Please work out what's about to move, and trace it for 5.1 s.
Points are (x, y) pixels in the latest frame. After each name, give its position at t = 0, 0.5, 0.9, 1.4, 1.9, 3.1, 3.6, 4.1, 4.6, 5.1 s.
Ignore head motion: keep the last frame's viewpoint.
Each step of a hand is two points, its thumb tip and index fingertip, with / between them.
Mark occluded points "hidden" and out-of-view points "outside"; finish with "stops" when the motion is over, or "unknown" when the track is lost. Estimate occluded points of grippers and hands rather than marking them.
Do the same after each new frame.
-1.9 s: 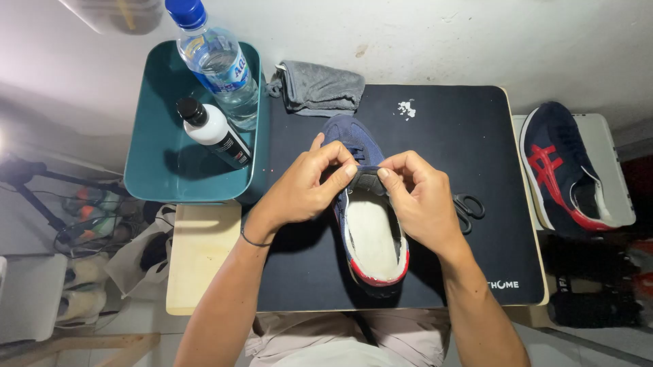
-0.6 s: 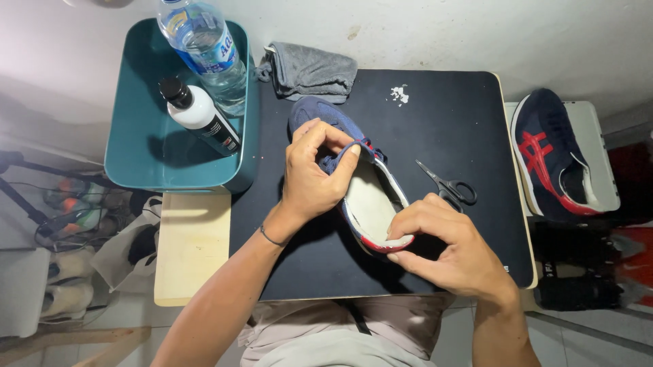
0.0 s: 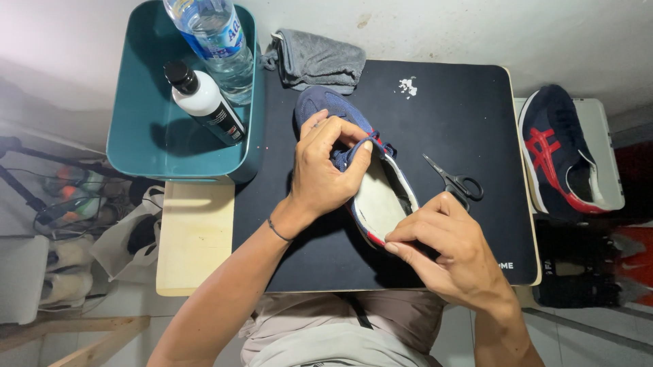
navy sneaker with red stripes: (357, 169) (359, 170) (358, 173) (362, 172) (364, 172) (373, 168) stops
left hand: (366, 144)/(362, 146) (371, 146)/(367, 144) (366, 147)/(363, 150) (367, 147)/(365, 150) (377, 155)/(371, 136) (399, 245)/(394, 255) (405, 252)/(404, 253) (393, 244)/(395, 255) (384, 242)/(385, 242) (408, 252)/(405, 250)
right hand: (384, 245)/(389, 245) (397, 214)/(396, 238) (377, 257)/(378, 246) (380, 237)/(392, 256) (406, 193)/(406, 201) (426, 224)/(403, 232) (425, 225)/(404, 233) (437, 226)/(410, 233) (431, 222)/(426, 218) (425, 240)/(417, 238)

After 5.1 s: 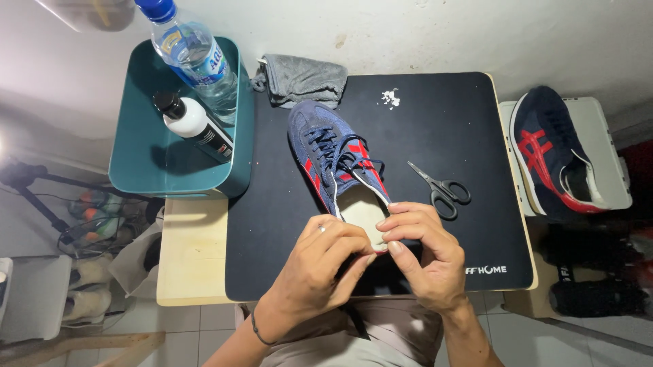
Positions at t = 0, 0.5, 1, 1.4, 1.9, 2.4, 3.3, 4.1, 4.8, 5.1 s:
navy sneaker with red stripes: (342, 176) (342, 178) (340, 180) (341, 178) (339, 179) (341, 177) (317, 178) (320, 176) (331, 171) (335, 170)
left hand: (374, 253)/(370, 251) (369, 248)/(359, 253) (354, 243)/(355, 239) (361, 253)/(370, 252) (333, 231)/(345, 214) (342, 234)/(339, 246) (316, 238)/(311, 245) (355, 230)/(349, 231) (371, 224)/(370, 228) (360, 223)/(367, 223)
right hand: (393, 242)/(387, 240) (389, 246)/(379, 247) (387, 240)/(378, 243) (384, 243)/(380, 247) (383, 237)/(382, 246) (376, 245)/(380, 258) (360, 253)/(362, 234) (353, 238)/(370, 207) (377, 228)/(387, 202) (381, 237)/(426, 218)

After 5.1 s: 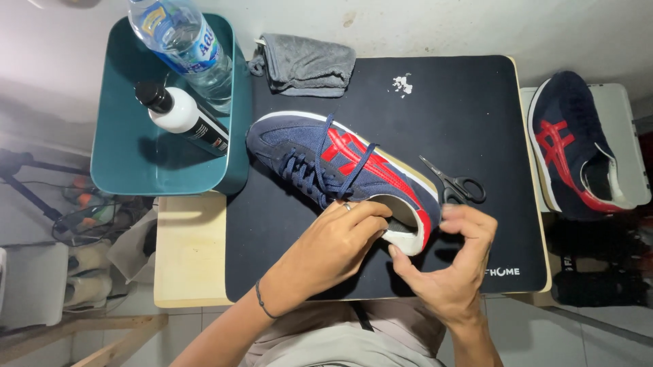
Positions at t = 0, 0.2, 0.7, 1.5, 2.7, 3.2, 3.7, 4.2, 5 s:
navy sneaker with red stripes: (345, 172) (343, 178) (340, 183) stops
left hand: (372, 232)/(380, 231) (369, 239)/(378, 236) (379, 244)/(378, 244) (380, 246)/(378, 250) (363, 245)/(373, 249) (376, 245)/(373, 248) (365, 241)/(372, 243) (373, 246)/(373, 248) (375, 246)/(372, 241)
right hand: (395, 246)/(446, 228) (394, 254)/(415, 258) (397, 254)/(407, 259) stops

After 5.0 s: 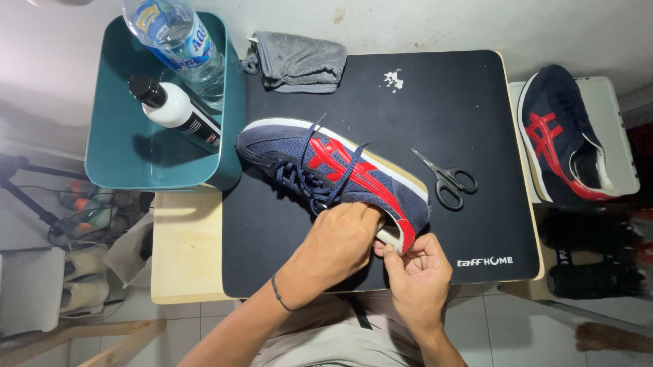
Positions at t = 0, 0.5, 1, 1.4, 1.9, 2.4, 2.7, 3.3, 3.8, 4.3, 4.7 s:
left hand: (370, 235)/(367, 230) (372, 233)/(377, 240) (374, 235)/(370, 235) (374, 230)/(376, 234) (377, 238)/(376, 231) (386, 229)/(379, 232) (387, 230)/(379, 231) (397, 213)/(392, 210) (396, 208)/(389, 207) (403, 209)/(393, 212) (403, 206)/(395, 210)
right hand: (388, 246)/(398, 249) (387, 246)/(400, 251) (389, 247)/(400, 250) (389, 247)/(402, 251) (388, 246)/(399, 248) (390, 248)/(400, 249) (390, 246)/(401, 249) (406, 226)/(414, 225) (406, 224)/(418, 227) (405, 225)/(417, 228) (413, 217)/(419, 224)

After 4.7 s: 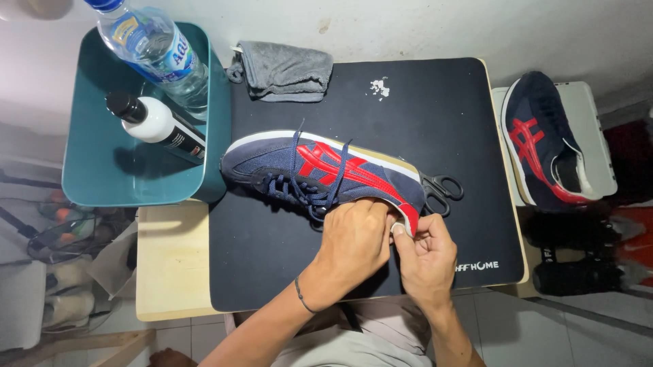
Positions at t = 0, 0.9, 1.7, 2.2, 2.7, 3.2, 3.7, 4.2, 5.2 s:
left hand: (389, 218)/(382, 221) (386, 216)/(378, 217) (392, 218)/(386, 217) (384, 222)/(383, 215) (391, 219)/(387, 220) (385, 216)/(385, 211) (392, 221)/(388, 221) (393, 222)/(385, 216) (392, 231)/(391, 235)

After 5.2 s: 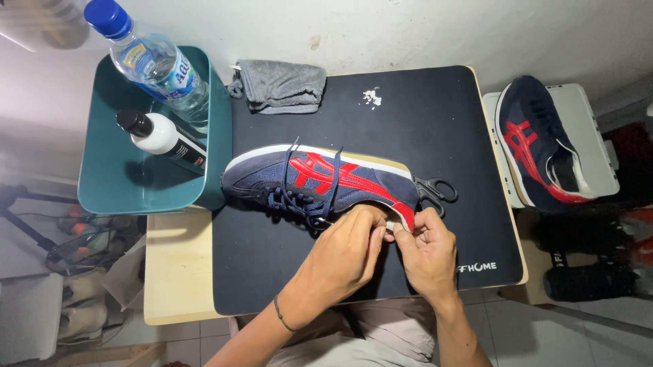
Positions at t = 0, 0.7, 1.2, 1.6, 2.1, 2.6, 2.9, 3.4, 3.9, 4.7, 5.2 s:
navy sneaker with red stripes: (321, 186) (330, 181) (330, 177) (327, 177) (321, 179) (321, 183) (319, 182) (309, 179) (307, 186) (327, 163) (330, 171)
left hand: (379, 229)/(379, 234) (376, 92)/(376, 100) (372, 82)/(358, 92) (382, 81)/(368, 101) (375, 245)/(381, 243) (375, 236)/(382, 252) (375, 243)/(380, 247) (373, 240)/(377, 243) (373, 223)/(386, 212) (390, 221)/(400, 225) (396, 226)/(401, 225)
right hand: (397, 224)/(404, 233) (398, 223)/(408, 235) (401, 218)/(407, 229) (403, 218)/(409, 229) (402, 220)/(406, 229) (393, 240)/(393, 253) (391, 245)/(397, 254) (371, 234)/(366, 228) (381, 224)/(376, 221) (406, 216)/(399, 213) (405, 221)/(405, 218)

